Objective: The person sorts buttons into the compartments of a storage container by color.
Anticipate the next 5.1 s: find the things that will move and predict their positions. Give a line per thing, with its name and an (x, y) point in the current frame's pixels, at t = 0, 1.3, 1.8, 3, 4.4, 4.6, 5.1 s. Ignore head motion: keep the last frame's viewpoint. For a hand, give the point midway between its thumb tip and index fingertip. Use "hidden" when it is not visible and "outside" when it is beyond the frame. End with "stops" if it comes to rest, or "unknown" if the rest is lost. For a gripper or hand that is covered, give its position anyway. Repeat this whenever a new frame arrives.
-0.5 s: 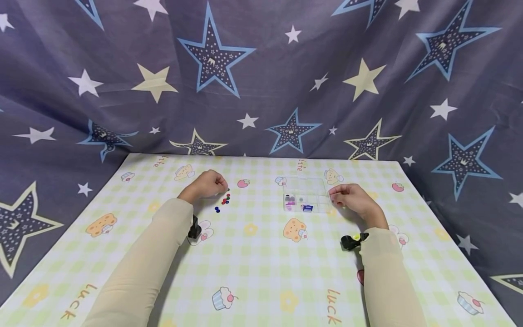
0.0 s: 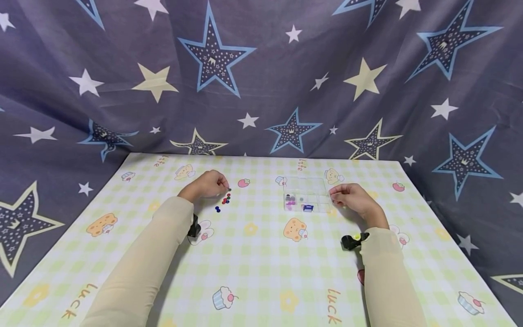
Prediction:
dark green button: (230, 190) (258, 178) (284, 182) hidden hidden hidden hidden
green button: (229, 198) (229, 198) (229, 198) (229, 198) hidden hidden (238, 187)
left hand: (221, 189) (251, 177) (274, 181) (279, 186) (222, 198) (221, 198) (230, 187)

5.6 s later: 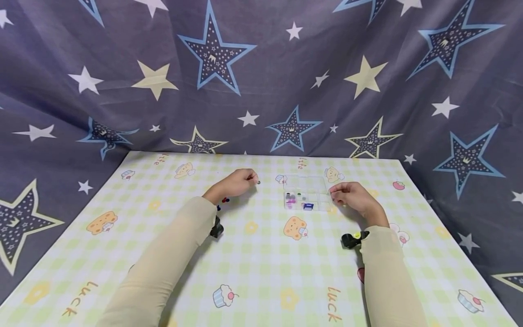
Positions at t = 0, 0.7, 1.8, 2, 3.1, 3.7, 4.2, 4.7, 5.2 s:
green button: (258, 183) (288, 183) hidden hidden hidden hidden hidden hidden hidden
green button: (227, 200) (227, 200) (227, 200) (227, 200) hidden (228, 198) (236, 195) (267, 188) (299, 189)
left hand: (250, 180) (279, 181) (287, 187) (276, 186) (222, 199) (222, 198) (229, 193) (259, 184) (290, 186)

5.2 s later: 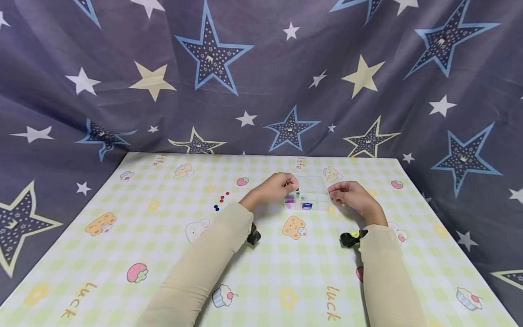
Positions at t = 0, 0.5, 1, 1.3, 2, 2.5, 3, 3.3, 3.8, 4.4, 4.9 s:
green button: (297, 189) (301, 190) (302, 191) (310, 194) hidden hidden hidden hidden hidden hidden hidden
blue button: (216, 206) (216, 206) (216, 206) (216, 206) (216, 206) (216, 206) (216, 206) (216, 206) (236, 197) (284, 192) (311, 196)
left hand: (289, 186) (292, 187) (294, 188) (302, 191) (284, 189) (219, 199) (210, 205) (209, 205) (230, 197) (274, 192) (301, 195)

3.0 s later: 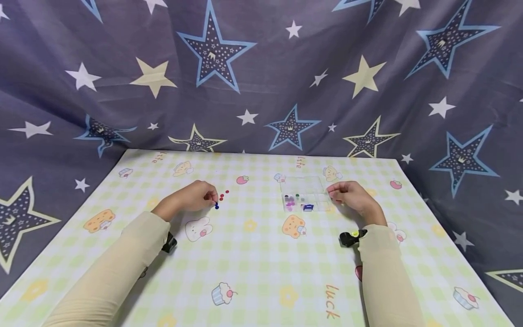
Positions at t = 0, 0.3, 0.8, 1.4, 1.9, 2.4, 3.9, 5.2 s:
blue button: (217, 204) (216, 204) (237, 195) (284, 191) (311, 195) (314, 203) stops
blue button: (217, 208) (217, 208) (217, 208) (217, 208) (217, 208) (217, 208) (220, 207) (307, 194)
left hand: (210, 203) (210, 203) (230, 195) (275, 191) (301, 194) (290, 193) (213, 205) (297, 193)

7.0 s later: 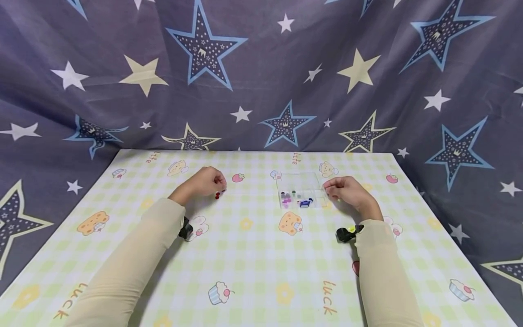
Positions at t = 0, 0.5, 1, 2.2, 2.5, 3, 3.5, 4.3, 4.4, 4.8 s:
red button: (223, 190) (222, 190) (223, 191) (291, 190) hidden hidden hidden hidden hidden hidden
red button: (217, 193) (217, 193) (217, 193) (217, 193) (217, 193) (217, 193) (217, 193) (216, 194) (217, 193) (232, 187)
left hand: (219, 187) (217, 189) (217, 190) (282, 188) (286, 189) (250, 185) (211, 188) (211, 193) (211, 193) (226, 185)

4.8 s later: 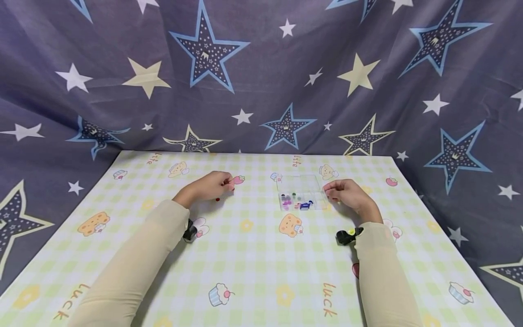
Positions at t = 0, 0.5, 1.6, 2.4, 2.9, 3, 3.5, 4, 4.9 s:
red button: (233, 189) (266, 188) hidden hidden hidden hidden hidden hidden hidden
red button: (217, 199) (217, 199) (217, 199) (217, 199) (217, 199) (218, 199) (235, 194) (262, 192) (300, 197)
left hand: (227, 187) (259, 186) (275, 193) (217, 194) (212, 198) (213, 198) (229, 192) (255, 191) (291, 195)

